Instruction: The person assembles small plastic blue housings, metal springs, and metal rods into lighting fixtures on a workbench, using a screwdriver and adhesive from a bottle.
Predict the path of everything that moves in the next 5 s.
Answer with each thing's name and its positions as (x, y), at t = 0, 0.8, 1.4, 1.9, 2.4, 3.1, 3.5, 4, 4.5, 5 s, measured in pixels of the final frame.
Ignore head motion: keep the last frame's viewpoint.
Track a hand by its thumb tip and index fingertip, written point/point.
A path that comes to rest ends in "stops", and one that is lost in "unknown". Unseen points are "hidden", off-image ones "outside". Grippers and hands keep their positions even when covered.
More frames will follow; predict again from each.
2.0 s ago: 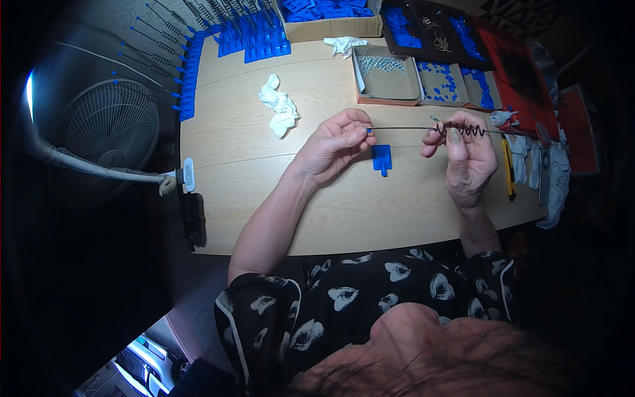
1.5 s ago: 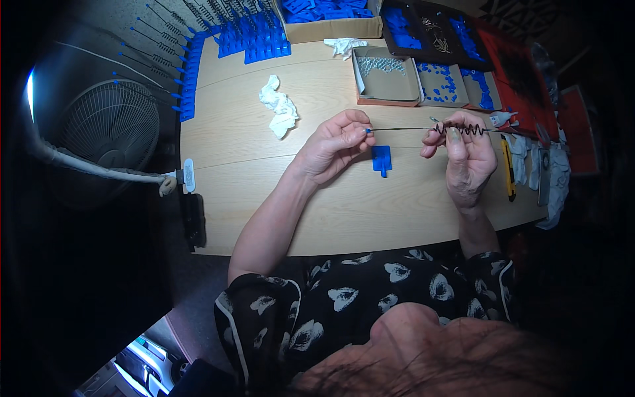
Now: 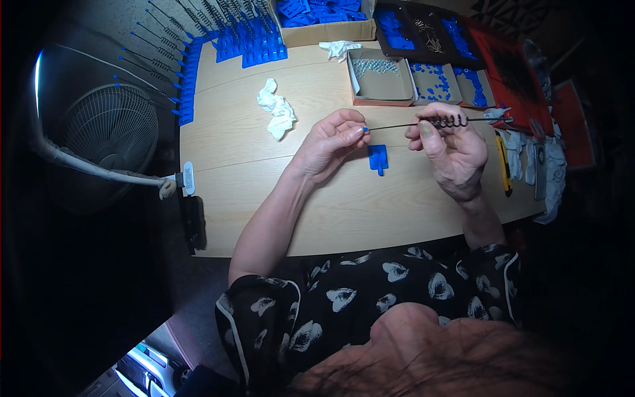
blue-tipped metal rod with coil spring: (440, 122) (442, 123) (442, 121) (444, 122) (446, 123) (441, 122) (427, 117) (353, 114) (356, 116) (350, 117)
crumpled white tissue: (277, 109) (277, 109) (277, 109) (277, 109) (277, 109) (277, 109) (277, 109) (278, 108) (276, 106) (313, 126)
left hand: (358, 130)/(361, 119) (356, 130)/(361, 119) (357, 130)/(360, 119) (358, 130)/(361, 120) (358, 130)/(361, 120) (359, 133)/(363, 121) (363, 129)/(371, 120) (279, 120)/(274, 111) (283, 124)/(279, 117) (312, 136)/(307, 127)
right hand: (420, 129)/(419, 114) (422, 127)/(420, 114) (424, 126)/(421, 112) (424, 126)/(422, 112) (425, 127)/(424, 112) (421, 129)/(419, 115) (408, 124)/(409, 112) (348, 129)/(355, 123) (348, 131)/(354, 124) (344, 132)/(346, 120)

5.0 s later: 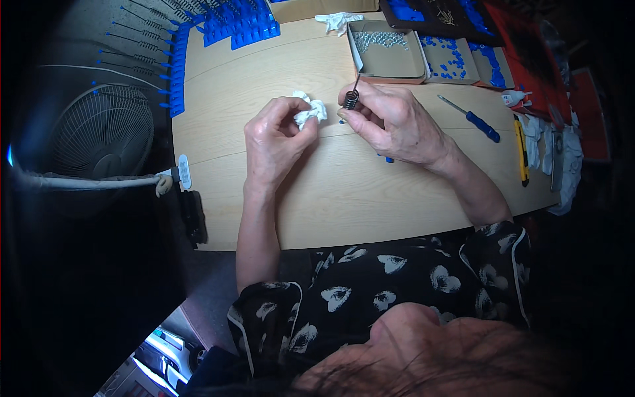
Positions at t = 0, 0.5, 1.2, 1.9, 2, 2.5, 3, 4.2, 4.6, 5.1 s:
blue-tipped metal rod with coil spring: (351, 99) (341, 98) (347, 96) (345, 95) (346, 96) (345, 96) (345, 96) (447, 65) (443, 60) (450, 60)
crumpled white tissue: (311, 109) (325, 111) (331, 115) (351, 132) (344, 124) (348, 131) (325, 115) (254, 94) (257, 82) (257, 82)
left hand: (311, 120)/(305, 110) (324, 126)/(321, 122) (327, 126)/(324, 120) (352, 142)/(337, 137) (349, 136)/(333, 133) (344, 139)/(332, 134) (318, 130)/(310, 125) (259, 97)/(253, 94) (263, 86)/(252, 86) (261, 86)/(251, 85)
right hand: (344, 116)/(347, 103) (337, 114)/(344, 106) (342, 112)/(349, 103) (343, 111)/(351, 105) (344, 110)/(351, 105) (341, 112)/(349, 104) (341, 112)/(347, 103) (437, 73)/(438, 73) (433, 71)/(441, 75) (440, 67)/(439, 68)

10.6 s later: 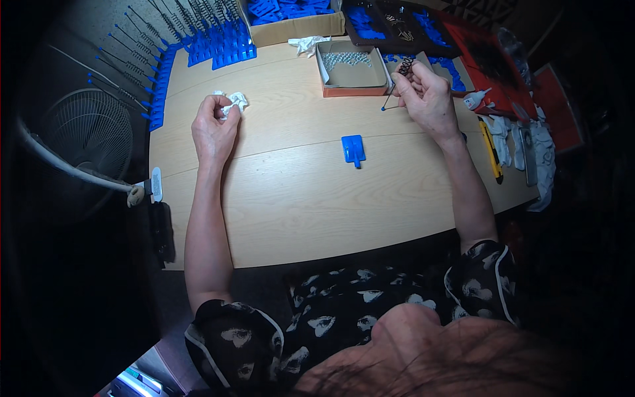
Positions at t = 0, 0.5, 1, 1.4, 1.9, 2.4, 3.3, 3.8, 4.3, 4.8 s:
blue-tipped metal rod with coil spring: hidden (432, 66) (421, 151) (413, 158) (411, 155) (399, 107) stops
left hand: (235, 107)/(228, 105) (235, 107)/(229, 103) (311, 137)/(304, 117) (316, 142)/(314, 134) (313, 139)/(312, 134) (295, 131)/(288, 133) (318, 144)/(317, 129) (346, 162)/(344, 135) stops

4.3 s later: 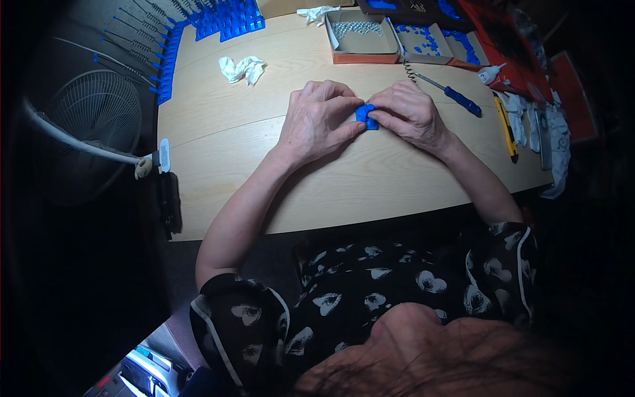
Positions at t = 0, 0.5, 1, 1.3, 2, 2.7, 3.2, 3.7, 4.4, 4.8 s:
blue plastic hinged housing: (366, 117) (366, 118) (366, 117) (360, 118) (335, 128) (337, 129) (335, 128) (334, 128) (337, 123) (336, 123)
blue-handled screwdriver: (450, 93) (450, 93) (450, 93) (444, 93) (412, 141) (395, 140) (392, 139) stops
left hand: (362, 128)/(357, 105) (361, 132)/(357, 107) (362, 124)/(360, 110) (354, 122)/(355, 112) (327, 132)/(327, 123) (327, 132)/(328, 123) (325, 132)/(327, 122) (326, 130)/(327, 122) (326, 125)/(329, 116) (327, 124)/(328, 115)
right hand: (375, 121)/(373, 106) (375, 118)/(369, 104) (378, 111)/(369, 103) (428, 95)/(428, 80) (413, 155)/(414, 139) (396, 151)/(400, 143) (395, 150)/(396, 141) (388, 154)/(392, 141) (390, 148)/(392, 142) (390, 143)/(389, 144)

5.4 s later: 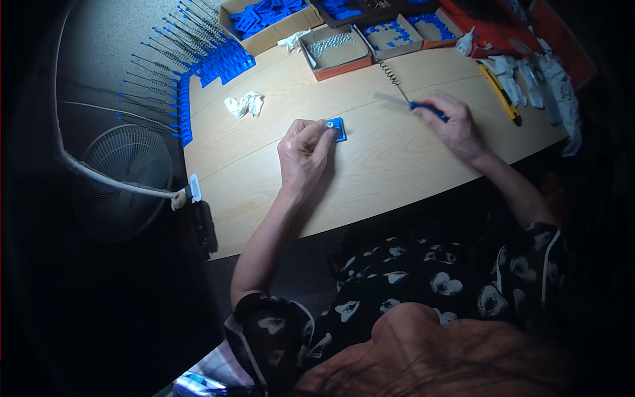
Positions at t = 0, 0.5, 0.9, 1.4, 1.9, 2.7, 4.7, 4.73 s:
blue plastic hinged housing: (336, 129) (352, 122) (354, 123) (353, 123) (353, 124) (337, 118) (332, 124) (332, 124)
blue-handled screwdriver: (413, 105) (442, 70) (451, 72) (451, 72) (451, 72) (447, 78) (397, 133) (397, 134)
left hand: (332, 132)/(330, 123) (354, 136)/(344, 112) (358, 136)/(349, 113) (360, 135)/(348, 113) (356, 137)/(347, 113) (328, 118)/(333, 106) (325, 132)/(329, 119) (325, 133)/(329, 119)
right hand: (418, 116)/(418, 111) (435, 76)/(438, 65) (356, 122)/(355, 113) (356, 115)/(353, 110) (356, 111)/(353, 107) (460, 95)/(454, 88) (406, 140)/(401, 138) (407, 140)/(401, 137)

